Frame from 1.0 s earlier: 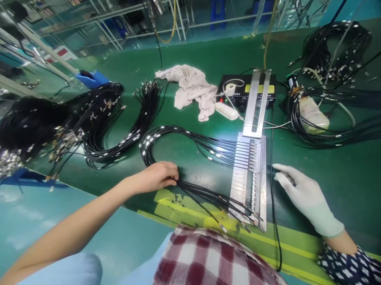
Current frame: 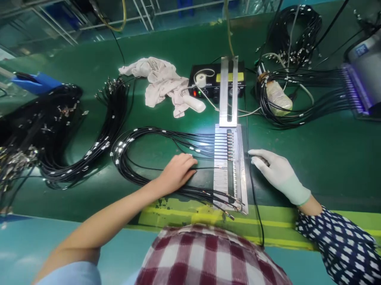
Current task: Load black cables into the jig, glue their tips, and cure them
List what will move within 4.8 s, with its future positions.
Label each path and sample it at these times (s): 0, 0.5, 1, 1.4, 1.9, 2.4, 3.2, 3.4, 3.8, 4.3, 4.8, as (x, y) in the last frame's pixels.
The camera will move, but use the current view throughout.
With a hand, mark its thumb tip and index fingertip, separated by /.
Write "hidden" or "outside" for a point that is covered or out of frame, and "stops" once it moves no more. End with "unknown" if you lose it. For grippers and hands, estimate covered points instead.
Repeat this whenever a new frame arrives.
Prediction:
looped bunch of black cables: (117, 156) (125, 150) (132, 144) (136, 142) (130, 148) (123, 154) (127, 149) (129, 147) (133, 145) (124, 153) (124, 152)
left hand: (194, 170)/(196, 165) (208, 166)/(216, 163) (208, 162)/(219, 162) (211, 164)/(219, 162) (218, 168)/(227, 163) (210, 190)/(208, 191) (208, 170)/(218, 167) (211, 168)/(219, 165) (209, 168)/(219, 165) (210, 191)/(211, 187) (207, 173)/(217, 170)

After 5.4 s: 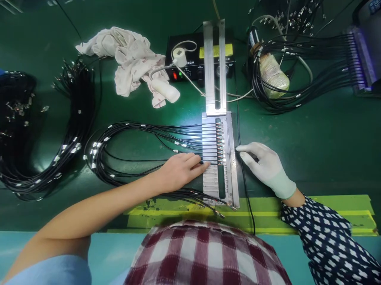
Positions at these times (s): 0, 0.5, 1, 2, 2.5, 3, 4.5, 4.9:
looped bunch of black cables: (92, 154) (99, 149) (98, 150) (90, 158) (92, 155) (96, 152) (87, 163) (89, 160)
left hand: (199, 168)/(209, 163) (197, 168)/(208, 163) (191, 173)/(205, 162) (200, 185)/(199, 179) (199, 173)/(206, 169) (206, 170)/(207, 171) (195, 177)/(199, 173) (182, 180)/(187, 176)
right hand: (243, 152)/(237, 151) (236, 158)/(231, 152) (227, 159)/(228, 140) (230, 161)/(233, 145) (230, 161)/(232, 144) (230, 160)/(231, 145) (234, 165)/(235, 152) (233, 165)/(233, 151)

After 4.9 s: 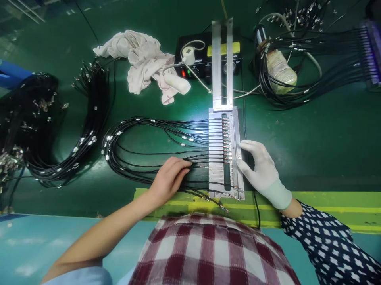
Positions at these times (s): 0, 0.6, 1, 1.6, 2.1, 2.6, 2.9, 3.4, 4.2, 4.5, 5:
looped bunch of black cables: (108, 146) (121, 142) (118, 145) (114, 147) (118, 142) (124, 138) (126, 137) (128, 137) (114, 149) (111, 149) (116, 147)
left hand: (189, 171)/(195, 167) (213, 170)/(220, 167) (206, 173)/(218, 167) (203, 173)/(210, 172) (198, 169)/(216, 170) (200, 170)/(218, 169) (201, 170)/(216, 168) (204, 176)/(216, 169) (203, 186)/(209, 184) (225, 185)/(223, 181) (210, 181)/(209, 180)

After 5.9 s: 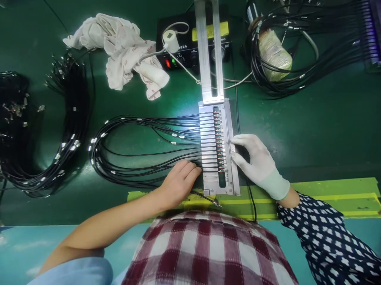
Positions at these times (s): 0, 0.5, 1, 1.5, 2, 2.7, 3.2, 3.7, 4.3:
left hand: (197, 175)/(202, 172) (199, 178)/(212, 171) (204, 177)/(217, 171) (199, 200)/(200, 196) (197, 180)/(208, 177) (196, 177)/(213, 175) (196, 183)/(210, 175) (171, 188)/(176, 185) (199, 185)/(211, 180)

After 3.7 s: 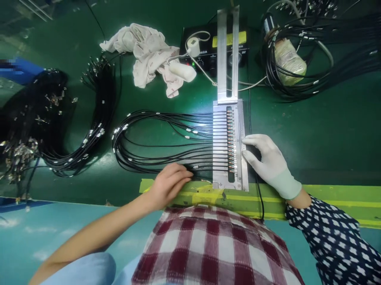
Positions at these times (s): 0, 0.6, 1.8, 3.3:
left hand: (183, 177)/(189, 174) (209, 177)/(221, 173) (212, 180)/(223, 174) (217, 193)/(222, 181)
right hand: (245, 149)/(243, 142) (246, 150)/(243, 142) (246, 149)/(243, 142) (258, 77)/(257, 67)

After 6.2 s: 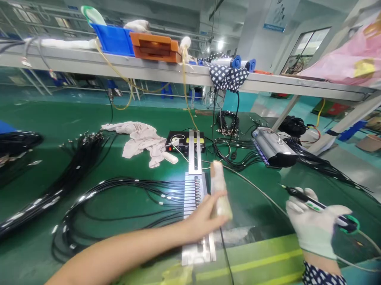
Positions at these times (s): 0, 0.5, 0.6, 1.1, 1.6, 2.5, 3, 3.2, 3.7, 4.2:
black glue dispenser pen: hidden (276, 200) (254, 197) (219, 189) (222, 172) (216, 180) stops
plastic-wrapped block: (220, 192) (212, 165) stops
left hand: (226, 221)/(225, 194) (194, 172)/(193, 171) (189, 174)/(186, 173) (185, 179)/(184, 178) (188, 182)/(184, 178) stops

